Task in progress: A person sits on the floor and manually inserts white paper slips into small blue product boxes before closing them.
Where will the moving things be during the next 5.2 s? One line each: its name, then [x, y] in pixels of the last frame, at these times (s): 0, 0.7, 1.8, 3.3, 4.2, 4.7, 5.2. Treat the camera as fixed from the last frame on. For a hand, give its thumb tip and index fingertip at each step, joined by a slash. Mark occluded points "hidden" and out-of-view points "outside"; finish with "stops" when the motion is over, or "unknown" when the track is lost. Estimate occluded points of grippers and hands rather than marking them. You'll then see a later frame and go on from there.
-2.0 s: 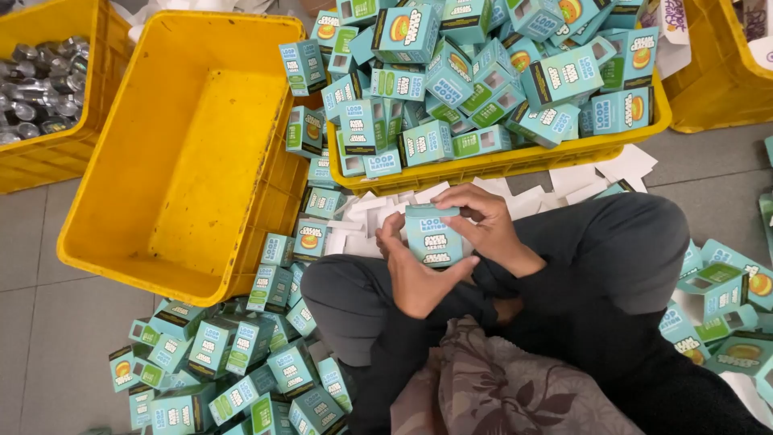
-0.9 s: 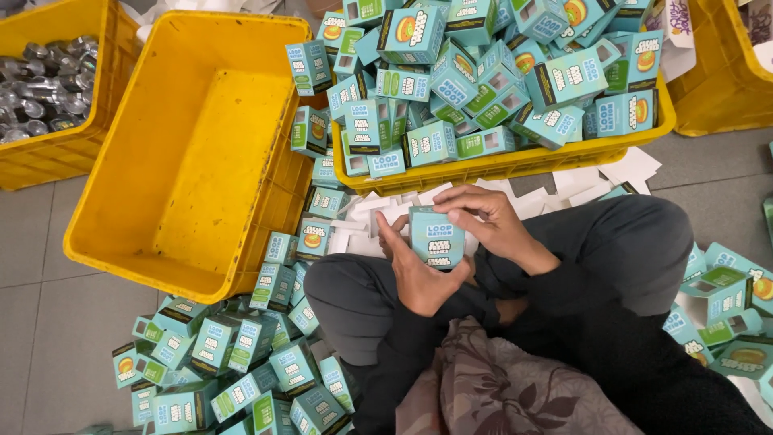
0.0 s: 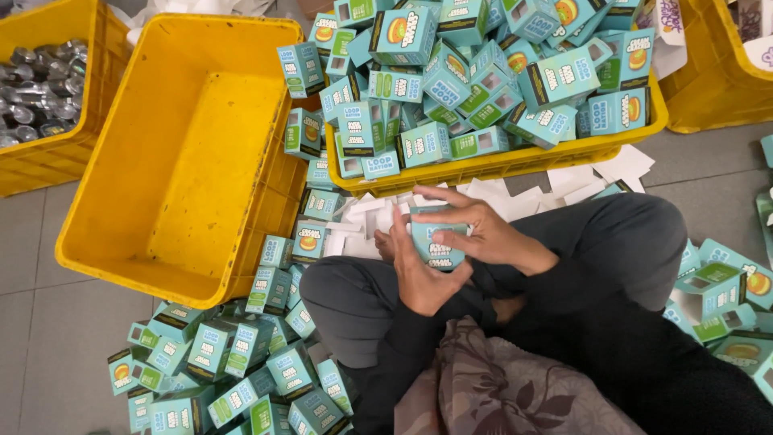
small blue product box: [438, 238] [439, 238] [679, 38] [630, 54] stops
small blue product box: hidden hidden hidden hidden hidden outside [585, 260]
left hand: [466, 254]/[392, 206] [473, 251]/[415, 208] [402, 227]/[341, 197] [337, 220]/[328, 209] [346, 216]/[334, 206] [359, 223]/[348, 209] [544, 300]/[508, 236]
right hand: [431, 235]/[412, 217] [433, 234]/[432, 213] [689, 51]/outside [503, 215]/[493, 196] outside outside [623, 224]/[607, 213]

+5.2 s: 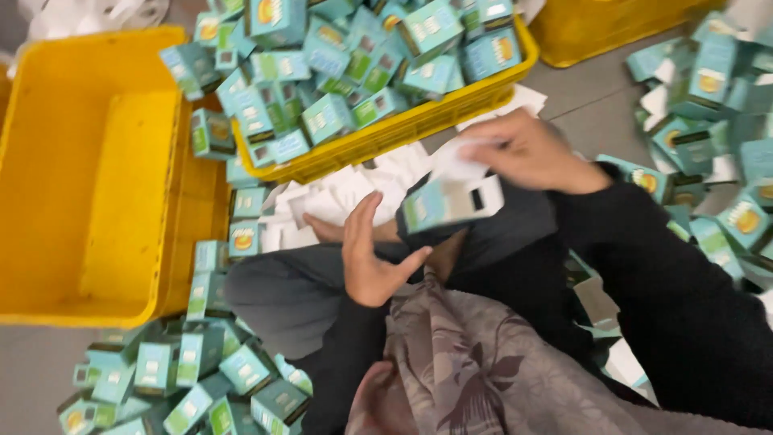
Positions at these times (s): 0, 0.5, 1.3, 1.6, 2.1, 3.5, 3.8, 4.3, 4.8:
small blue product box: [449, 197] [271, 239] [294, 215] [351, 199] [378, 203] [338, 175] [338, 184] [359, 207] [335, 181]
folded white paper slip: hidden hidden [363, 173] [383, 156] hidden [395, 109] [386, 103] [369, 159] [406, 131]
left hand: [427, 243]/[378, 191] [307, 243]/[266, 237] [326, 228]/[296, 217] [370, 228]/[348, 193] [382, 229]/[372, 192] [359, 185]/[318, 166] [357, 190]/[320, 177] [375, 230]/[356, 182] [355, 197]/[319, 175]
right hand: [470, 157]/[457, 151] [366, 192]/[364, 182] [371, 181]/[369, 177] [395, 169]/[388, 166] [400, 202]/[386, 175] [419, 134]/[419, 105] [414, 122]/[415, 55] [388, 168]/[378, 125] [415, 119]/[414, 109]

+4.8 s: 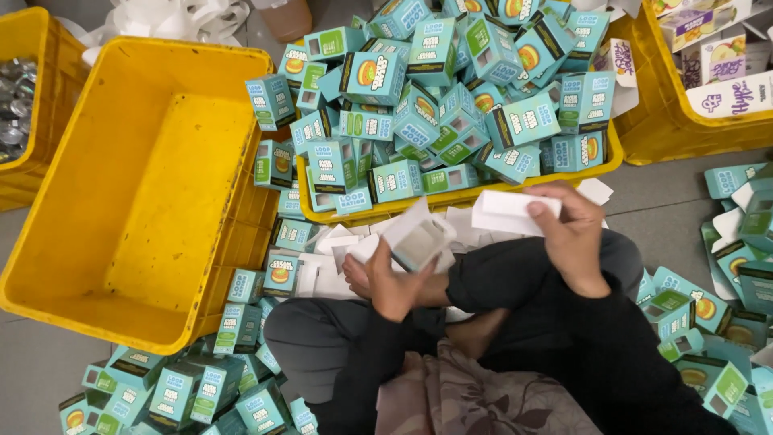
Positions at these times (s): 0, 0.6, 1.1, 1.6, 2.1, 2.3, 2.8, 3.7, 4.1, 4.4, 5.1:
small blue product box: [419, 239] [427, 231] [411, 230] [415, 231] [415, 235] [417, 234] [423, 251] [447, 346] [450, 342] [448, 300] [440, 247]
folded white paper slip: [515, 213] [438, 237] hidden hidden hidden hidden [431, 259] hidden hidden hidden hidden
left hand: [436, 260]/[405, 230] [431, 240]/[422, 219] [423, 237]/[410, 221] [427, 237]/[416, 220] [425, 238]/[412, 225] [420, 241]/[418, 229] [451, 278]/[400, 236] [457, 347]/[435, 326] [449, 335]/[436, 317] [455, 305]/[433, 275] [465, 269]/[406, 211]
right hand: [529, 204]/[528, 192] [427, 239]/[430, 229] [426, 244]/[413, 231] [434, 231]/[423, 230] [425, 244]/[420, 248] [429, 249]/[431, 260] [465, 268]/[455, 257] [462, 348]/[459, 321] [465, 335]/[466, 318] [461, 290]/[462, 275] [451, 258]/[453, 229]

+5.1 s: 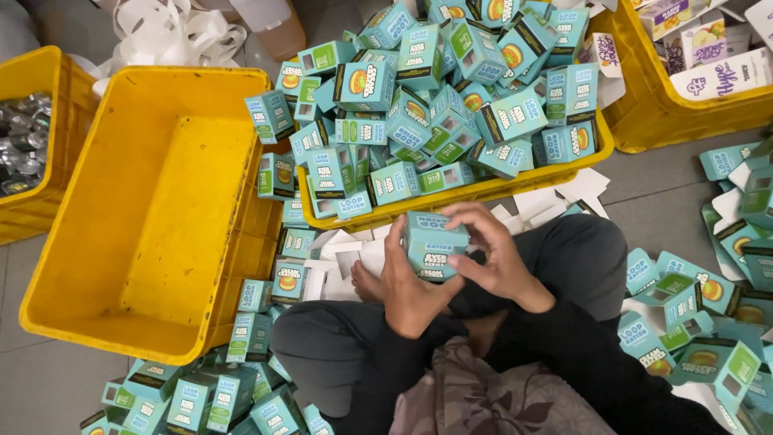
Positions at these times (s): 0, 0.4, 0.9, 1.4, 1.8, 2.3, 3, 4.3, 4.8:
small blue product box: [435, 245] [439, 251] [436, 252] [439, 261] [423, 251] [434, 222] [472, 13] [479, 87] [479, 87]
left hand: [461, 266]/[400, 213] [464, 273]/[392, 218] [462, 275]/[379, 224] [468, 282]/[379, 225] [450, 277]/[365, 227] [454, 277]/[371, 225] [328, 263]/[316, 251] [328, 254]/[315, 248] [327, 256]/[314, 252]
right hand: [446, 256]/[446, 227] [447, 232]/[438, 218] [450, 239]/[437, 225] [430, 248]/[417, 230] [435, 255]/[425, 217] [459, 233]/[450, 190] [482, 8]/outside [761, 206]/outside [730, 225]/outside

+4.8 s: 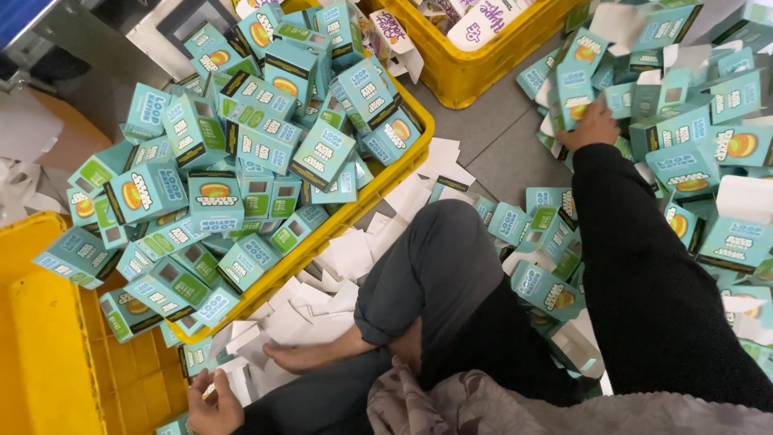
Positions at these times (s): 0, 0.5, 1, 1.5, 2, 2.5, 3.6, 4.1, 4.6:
small blue product box: [574, 94] [464, 151] [159, 399] [154, 408] [211, 384] [267, 358] [231, 378] [216, 391] [234, 377]
folded white paper slip: hidden hidden [336, 251] [337, 254] [316, 258] [301, 329] hidden hidden [268, 347]
left hand: [218, 374]/[205, 376] [283, 345]/[256, 330] [216, 370]/[153, 391] [199, 380]/[147, 404] [260, 353]/[210, 362] [302, 325]/[277, 328] [258, 339]/[240, 352] [251, 346]/[230, 360] [302, 358]/[228, 350]
right hand: [561, 132]/[603, 93] [517, 178]/[481, 134] [340, 261]/[337, 242] [351, 277]/[344, 233] [319, 274]/[319, 241] [300, 342]/[284, 341] [256, 358]/[259, 364] [246, 381]/[249, 371] [278, 378]/[256, 371]

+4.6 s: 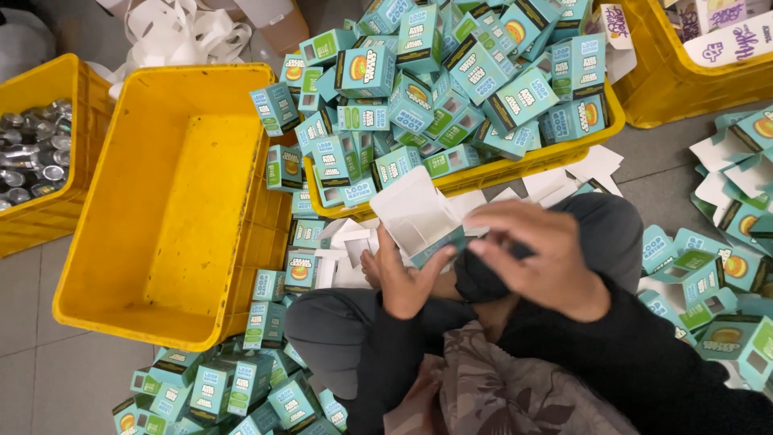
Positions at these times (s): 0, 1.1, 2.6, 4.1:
small blue product box: [424, 225] [448, 272] [448, 248] [430, 249]
left hand: [451, 253]/[399, 213] [458, 273]/[432, 263] [469, 270]/[386, 221] [469, 265]/[394, 214]
right hand: [472, 240]/[464, 222] [475, 275]/[472, 215] [449, 239]/[444, 219] [441, 251]/[434, 221]

